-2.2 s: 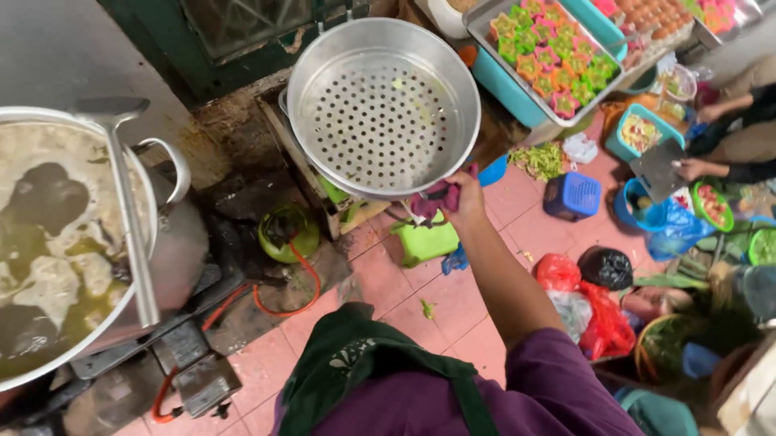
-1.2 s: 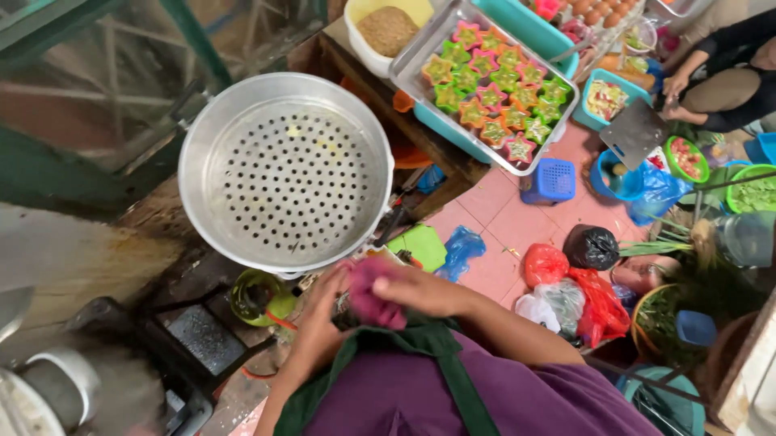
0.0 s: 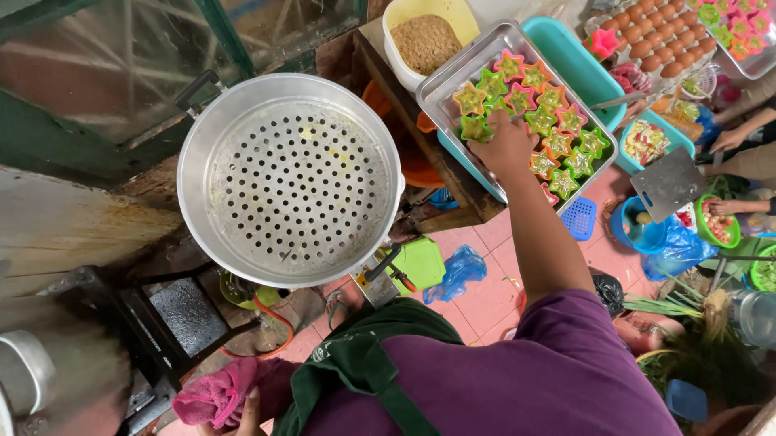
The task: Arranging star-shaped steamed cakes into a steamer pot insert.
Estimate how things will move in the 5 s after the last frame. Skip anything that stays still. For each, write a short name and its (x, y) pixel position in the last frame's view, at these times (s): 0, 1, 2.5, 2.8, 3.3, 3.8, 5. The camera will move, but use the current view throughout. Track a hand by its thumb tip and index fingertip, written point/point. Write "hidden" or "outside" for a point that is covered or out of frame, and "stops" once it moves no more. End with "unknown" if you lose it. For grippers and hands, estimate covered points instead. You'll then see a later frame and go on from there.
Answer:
magenta cloth: (228, 392) (231, 431) hidden (239, 367) (238, 382) (240, 386) outside
green star cake mold: (475, 128) (271, 145) (231, 151) stops
orange star cake mold: (499, 155) (499, 155) (498, 152) (500, 153) (495, 152) (467, 136) (219, 184)
left hand: (255, 395)/(201, 387) (251, 429)/outside unknown
right hand: (474, 147)/(490, 126) (280, 163)/(281, 135) (505, 168)/(515, 145) (499, 173)/(506, 135) (499, 171)/(492, 142) (463, 155)/(455, 120) (225, 198)/(213, 169)

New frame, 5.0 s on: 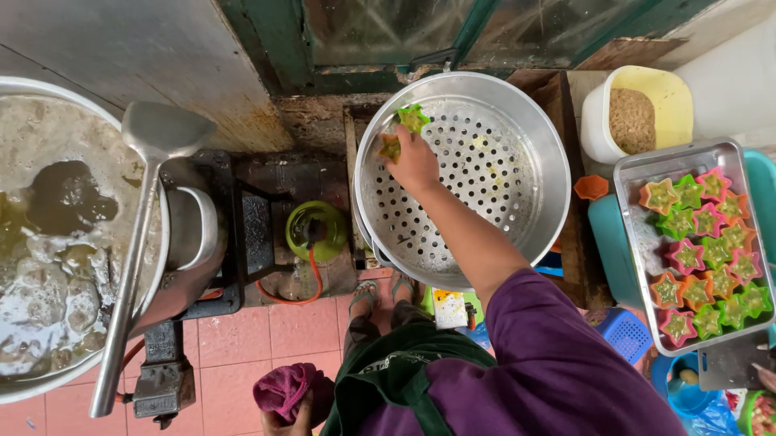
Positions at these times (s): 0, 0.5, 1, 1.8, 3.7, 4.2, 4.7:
magenta cloth: (289, 390) hidden hidden (322, 349) hidden hidden hidden
pink star cake mold: (685, 256) (685, 256) (689, 255) (698, 253) (380, 180) stops
right hand: (387, 161)/(396, 131) (518, 185)/(534, 163) (675, 268)/(712, 258) (680, 259)/(713, 263) (462, 199)/(470, 185) (681, 320)/(689, 281) (665, 308)/(668, 279)

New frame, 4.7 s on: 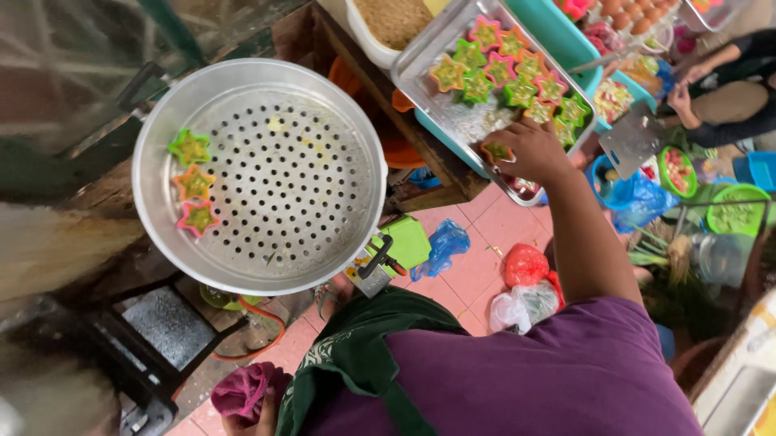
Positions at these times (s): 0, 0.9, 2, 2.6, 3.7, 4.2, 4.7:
magenta cloth: hidden (252, 432) (240, 415) (241, 382) (256, 398) (254, 435) outside
orange star cake mold: (497, 150) (265, 219) (216, 245) stops
orange star cake mold: (519, 140) (519, 140) (519, 140) (523, 136) (391, 147) (263, 246) (244, 262)
right hand: (502, 166)/(491, 140) (269, 228)/(240, 217) (409, 145)/(407, 119) (515, 155)/(538, 125) (395, 164)/(398, 136) (275, 249)/(250, 232) (255, 274)/(227, 252)

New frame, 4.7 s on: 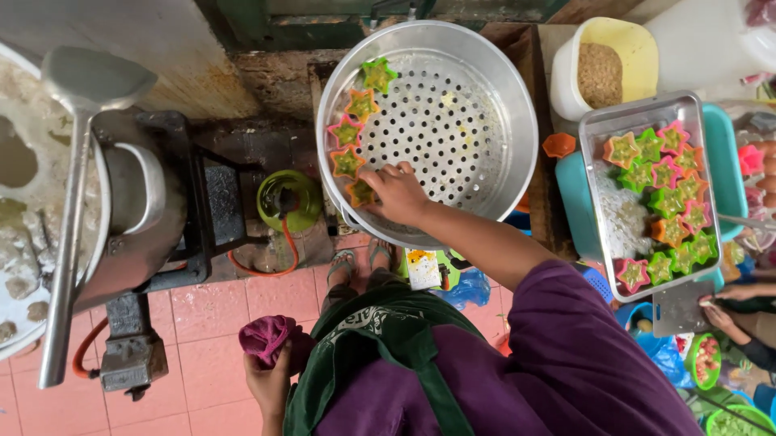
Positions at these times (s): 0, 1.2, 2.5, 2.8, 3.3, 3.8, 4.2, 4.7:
magenta cloth: (272, 340) (301, 289) (296, 314) (281, 336) (274, 341) (284, 304) (298, 288) (300, 293)
pink star cake mold: (632, 275) (637, 275) (513, 188) (412, 206) (382, 217) stops
left hand: (287, 347)/(270, 344) (315, 303)/(300, 285) (307, 327)/(290, 327) (296, 345)/(278, 339) (289, 351)/(271, 346) (300, 316)/(285, 300) (311, 302)/(293, 287) (310, 307)/(291, 307)
right hand: (366, 206)/(362, 174) (625, 289)/(654, 278) (515, 200)/(529, 177) (423, 212)/(414, 192) (393, 226)/(389, 206) (497, 205)/(506, 185) (655, 289)/(688, 279) (641, 281)/(667, 279)

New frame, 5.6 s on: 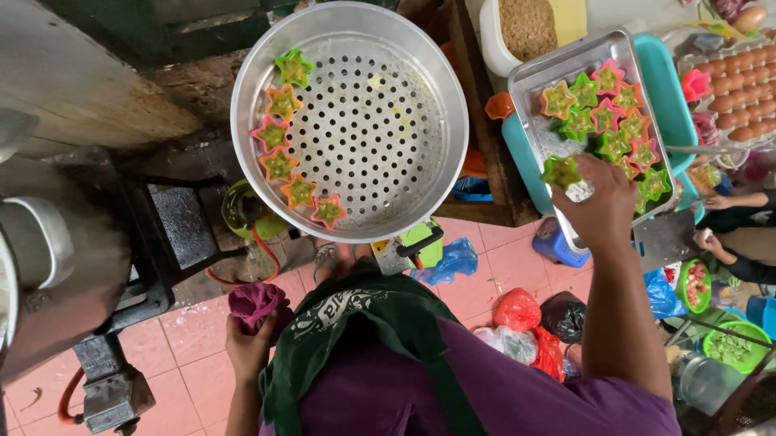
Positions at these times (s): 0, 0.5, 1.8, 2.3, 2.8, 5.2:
magenta cloth: (257, 305) (249, 335) hidden (254, 296) (254, 307) hidden
green star cake mold: (560, 172) (381, 95) (318, 58) stops
green star cake mold: (638, 197) (638, 197) (638, 197) (637, 198) (634, 205) (348, 58)
left hand: (270, 317)/(254, 314) (264, 345)/(249, 345) unknown
right hand: (557, 187)/(578, 158) (385, 110)/(384, 85) (478, 99)/(500, 64) (621, 208)/(657, 202) (621, 215)/(655, 213) (644, 204)/(667, 185)

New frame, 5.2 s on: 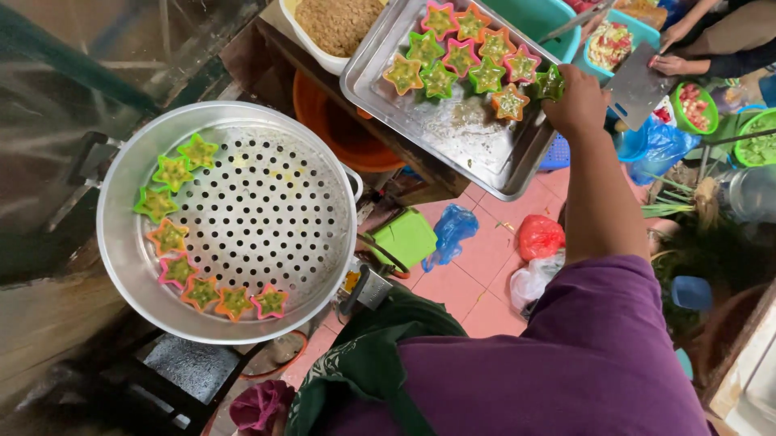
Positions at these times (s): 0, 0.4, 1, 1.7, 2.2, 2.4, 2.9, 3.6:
magenta cloth: hidden hidden (270, 420) outside (206, 399) (211, 386) (246, 393) (244, 414)
green star cake mold: (549, 84) (557, 90) (307, 139) (227, 148) stops
orange star cake mold: (509, 102) (509, 102) (509, 102) (509, 102) (509, 102) (509, 102) (505, 98) (431, 129)
right hand: (553, 103)/(562, 71) (548, 102)/(573, 85) (313, 159)/(315, 126) (233, 160)/(232, 139) (229, 168)/(222, 131) (259, 169)/(253, 135) (492, 106)/(535, 89) (416, 152)/(434, 119)

